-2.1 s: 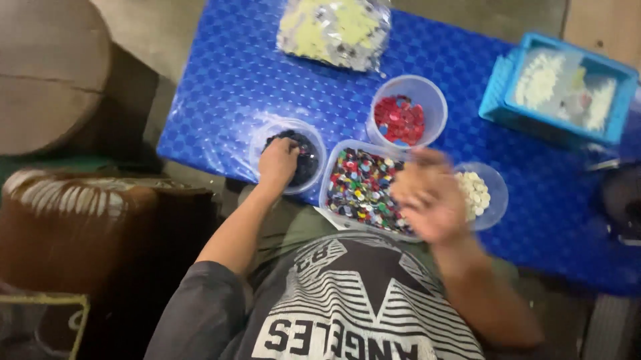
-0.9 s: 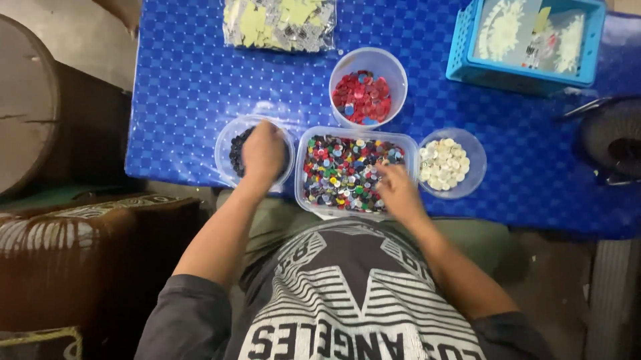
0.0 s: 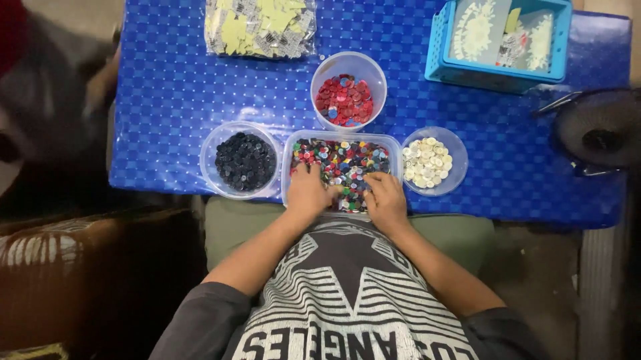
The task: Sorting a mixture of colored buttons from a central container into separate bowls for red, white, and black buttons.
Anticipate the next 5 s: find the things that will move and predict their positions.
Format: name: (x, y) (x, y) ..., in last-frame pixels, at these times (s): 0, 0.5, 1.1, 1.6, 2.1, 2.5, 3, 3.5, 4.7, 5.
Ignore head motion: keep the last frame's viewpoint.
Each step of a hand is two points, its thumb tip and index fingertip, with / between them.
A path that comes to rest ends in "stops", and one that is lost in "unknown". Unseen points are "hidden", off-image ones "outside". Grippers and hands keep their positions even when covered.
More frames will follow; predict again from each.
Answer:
left hand: (337, 192)/(316, 167) (325, 172)/(324, 164) (298, 150)/(326, 156) (338, 179)/(333, 166) (324, 164)/(325, 160) (316, 161)/(343, 170) (330, 179)/(322, 169) (326, 179)/(324, 178) (336, 162)/(351, 173) (323, 158)/(350, 169)
right hand: (366, 190)/(364, 178) (360, 191)/(362, 179) (359, 191)/(360, 178) (365, 187)/(371, 169) (366, 169)/(350, 166) (359, 167)/(349, 156) (393, 175)/(375, 155) (362, 186)/(354, 170) (359, 178)/(347, 171) (367, 174)/(358, 166)

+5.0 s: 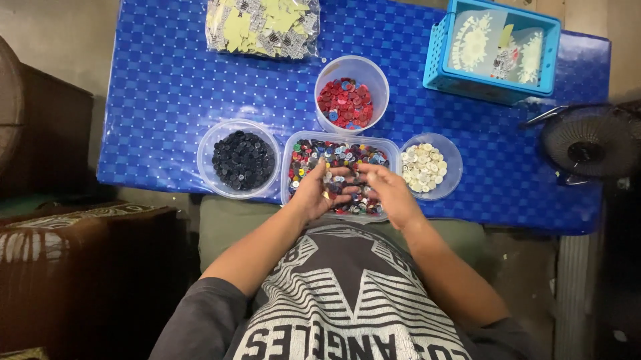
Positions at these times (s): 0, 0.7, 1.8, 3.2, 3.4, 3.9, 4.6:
left hand: (323, 158)/(349, 169) (310, 160)/(340, 168) (339, 168)/(328, 155) (341, 186)/(336, 169) (346, 210)/(342, 172) (313, 152)/(338, 162) (309, 154)/(348, 163)
right hand: (368, 174)/(359, 166) (359, 185)/(359, 182) (351, 177)/(356, 160) (365, 181)/(367, 171) (368, 182)/(370, 172) (371, 180)/(366, 173) (353, 184)/(351, 186)

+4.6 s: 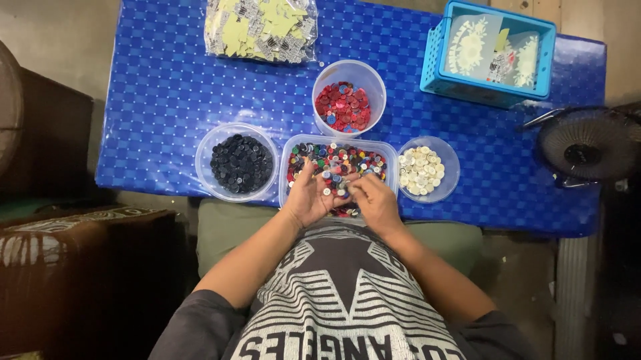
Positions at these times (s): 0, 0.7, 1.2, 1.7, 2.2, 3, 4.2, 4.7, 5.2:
left hand: (306, 157)/(345, 167) (309, 163)/(334, 168) (309, 163)/(344, 171) (311, 163)/(347, 175) (306, 161)/(347, 172) (315, 163)/(353, 178) (303, 164)/(343, 175) (294, 165)/(326, 170) (292, 164)/(326, 170)
right hand: (349, 187)/(348, 189) (348, 165)/(346, 156) (342, 181)/(340, 174) (341, 184)/(341, 184) (371, 175)/(364, 182) (341, 189)/(346, 184) (367, 179)/(368, 183) (357, 190)/(360, 187) (345, 191)/(347, 185)

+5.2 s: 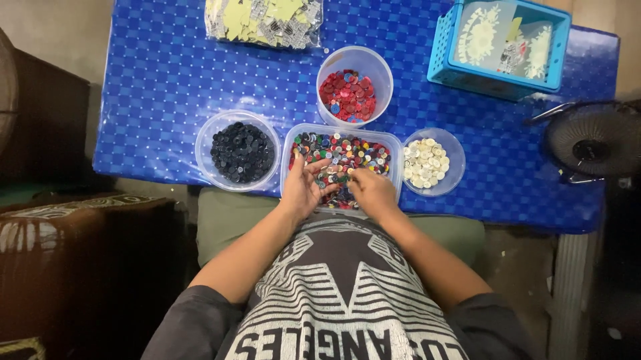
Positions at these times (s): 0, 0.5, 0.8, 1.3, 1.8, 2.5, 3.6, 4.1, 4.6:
small bunch of black buttons: hidden hidden hidden hidden (372, 182) (362, 173) hidden hidden hidden
left hand: (295, 154)/(329, 161) (295, 155)/(329, 163) (298, 156)/(331, 164) (300, 157)/(332, 164) (301, 156)/(332, 164) (292, 156)/(327, 163) (296, 155)/(326, 162) (304, 154)/(345, 165) (301, 158)/(338, 167)
right hand: (347, 183)/(350, 177) (361, 172)/(359, 175) (368, 179)/(367, 173) (367, 181)/(366, 173) (400, 161)/(367, 164) (366, 166)/(357, 154) (364, 146)/(345, 143) (351, 186)/(352, 180) (361, 172)/(359, 172)

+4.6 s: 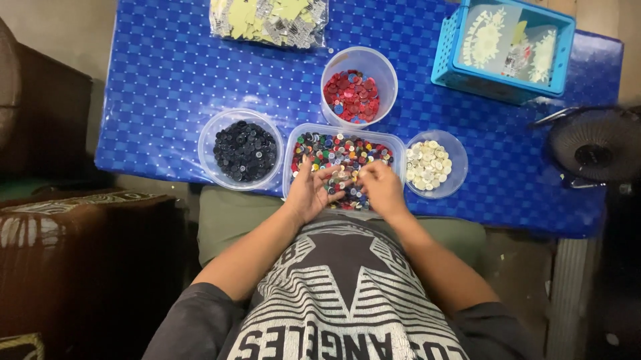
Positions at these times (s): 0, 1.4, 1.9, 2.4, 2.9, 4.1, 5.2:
right hand: (363, 172)/(361, 172) (368, 164)/(373, 165) (322, 164)/(321, 159) (341, 179)/(344, 179) (343, 180)/(340, 176) (375, 168)/(371, 171) (347, 176)/(347, 178)

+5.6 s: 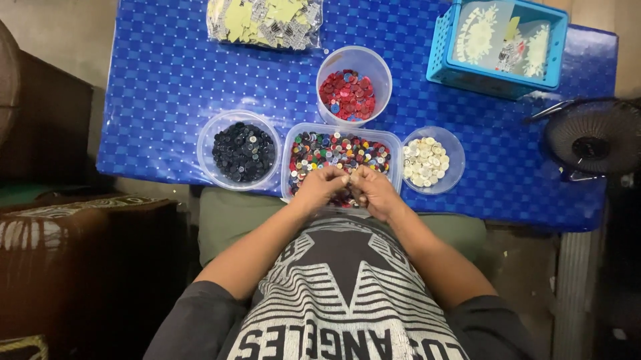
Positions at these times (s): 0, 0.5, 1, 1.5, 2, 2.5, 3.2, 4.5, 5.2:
left hand: (349, 181)/(350, 177) (334, 177)/(336, 179) (340, 178)/(341, 180) (338, 179)/(337, 176) (329, 189)/(328, 193) (313, 181)/(307, 175) (327, 186)/(307, 167) (338, 174)/(332, 159) (345, 180)/(346, 170)
right hand: (349, 175)/(357, 181) (387, 160)/(354, 169) (354, 181)/(354, 170) (361, 176)/(365, 175) (316, 163)/(320, 164) (363, 179)/(368, 160) (354, 193)/(372, 172) (373, 164)/(366, 158) (376, 164)/(351, 162)

